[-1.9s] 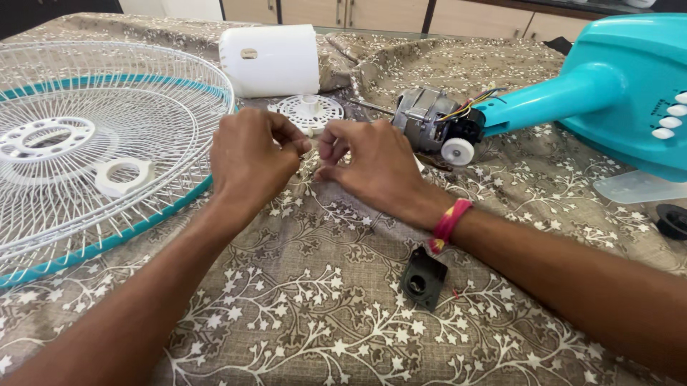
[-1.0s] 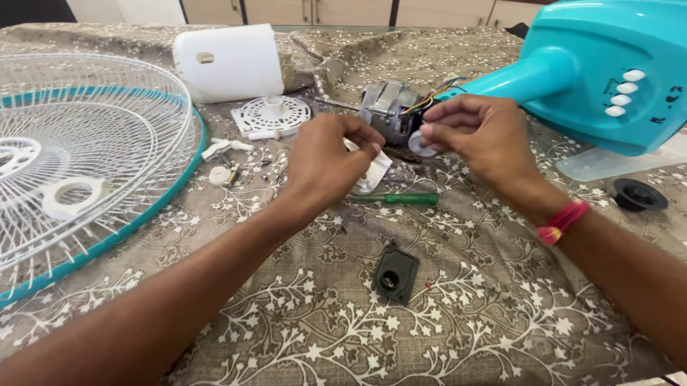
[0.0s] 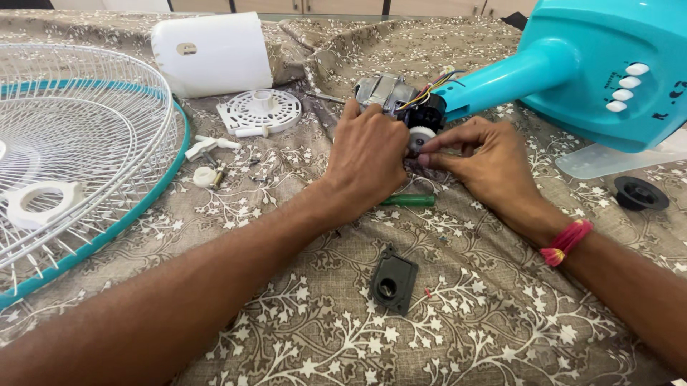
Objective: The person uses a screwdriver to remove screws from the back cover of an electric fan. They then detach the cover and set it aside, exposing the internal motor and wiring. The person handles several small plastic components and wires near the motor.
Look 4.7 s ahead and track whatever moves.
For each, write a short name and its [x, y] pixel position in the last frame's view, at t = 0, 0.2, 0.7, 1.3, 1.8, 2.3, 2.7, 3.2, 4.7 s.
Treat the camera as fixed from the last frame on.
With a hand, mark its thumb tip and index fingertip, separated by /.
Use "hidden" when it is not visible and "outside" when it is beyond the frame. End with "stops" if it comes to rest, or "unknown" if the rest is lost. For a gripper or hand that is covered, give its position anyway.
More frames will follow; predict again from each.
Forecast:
small metal screw: [415, 154] [420, 153] [431, 122] [429, 145] [427, 155] [411, 159] [413, 159] [412, 158] hidden
left hand: [391, 157]/[390, 155] [390, 160]/[390, 156] [390, 162]/[389, 158] [391, 152]/[394, 156] [393, 156]/[394, 153] [407, 158]/[393, 151] [402, 156]/[395, 148] [410, 160]/[396, 147] [374, 110]/[369, 95]
right hand: [425, 162]/[427, 148] [429, 158]/[428, 148] [445, 124]/[444, 117] [435, 151]/[435, 147] [435, 157]/[437, 152] [418, 170]/[425, 152] [425, 164]/[423, 151] [419, 166]/[423, 150] [418, 155]/[444, 143]

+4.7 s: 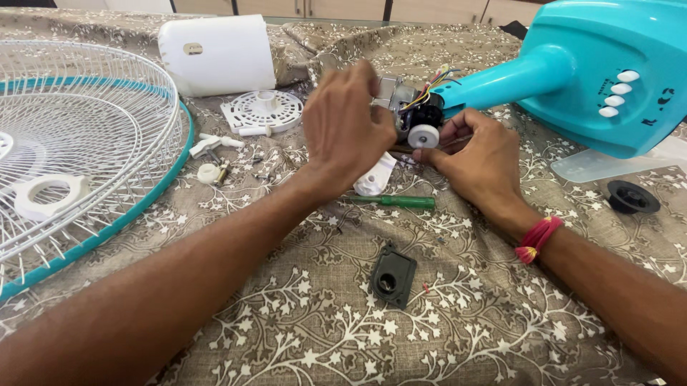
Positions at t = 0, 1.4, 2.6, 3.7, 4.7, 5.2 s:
green-handled screwdriver: [393, 200] [393, 200] [393, 200] [465, 165] [467, 150] [471, 148]
left hand: [376, 109]/[371, 94] [402, 123]/[354, 122] [403, 123]/[357, 123] [399, 123]/[357, 121] [402, 124]/[360, 132] [402, 123]/[361, 138]
right hand: [418, 154]/[442, 143] [437, 142]/[442, 141] [443, 136]/[438, 134] [454, 166]/[441, 164] [476, 159]/[474, 153] [478, 151]/[474, 148]

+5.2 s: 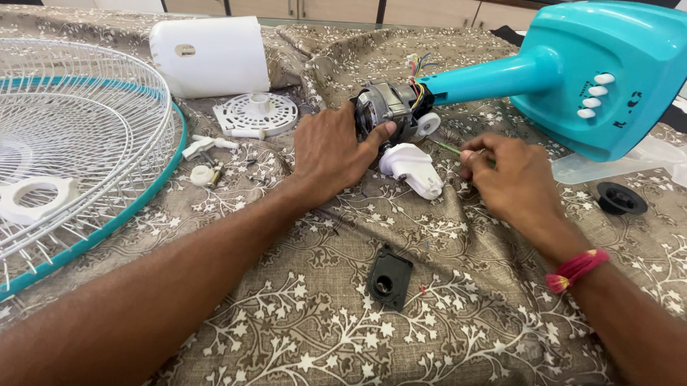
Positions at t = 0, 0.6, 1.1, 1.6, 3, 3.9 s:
green-handled screwdriver: [462, 152] [450, 139] [458, 135] [457, 132] [445, 125] [441, 126]
left hand: [394, 128]/[353, 142] [381, 111]/[346, 144] [377, 107]/[341, 137] [380, 105]/[342, 136] [388, 111]/[346, 127] [388, 113]/[344, 126]
right hand: [469, 155]/[465, 152] [456, 139]/[459, 154] [449, 141]/[463, 135] [448, 131]/[461, 128] [453, 121]/[443, 139] [447, 128]/[440, 142]

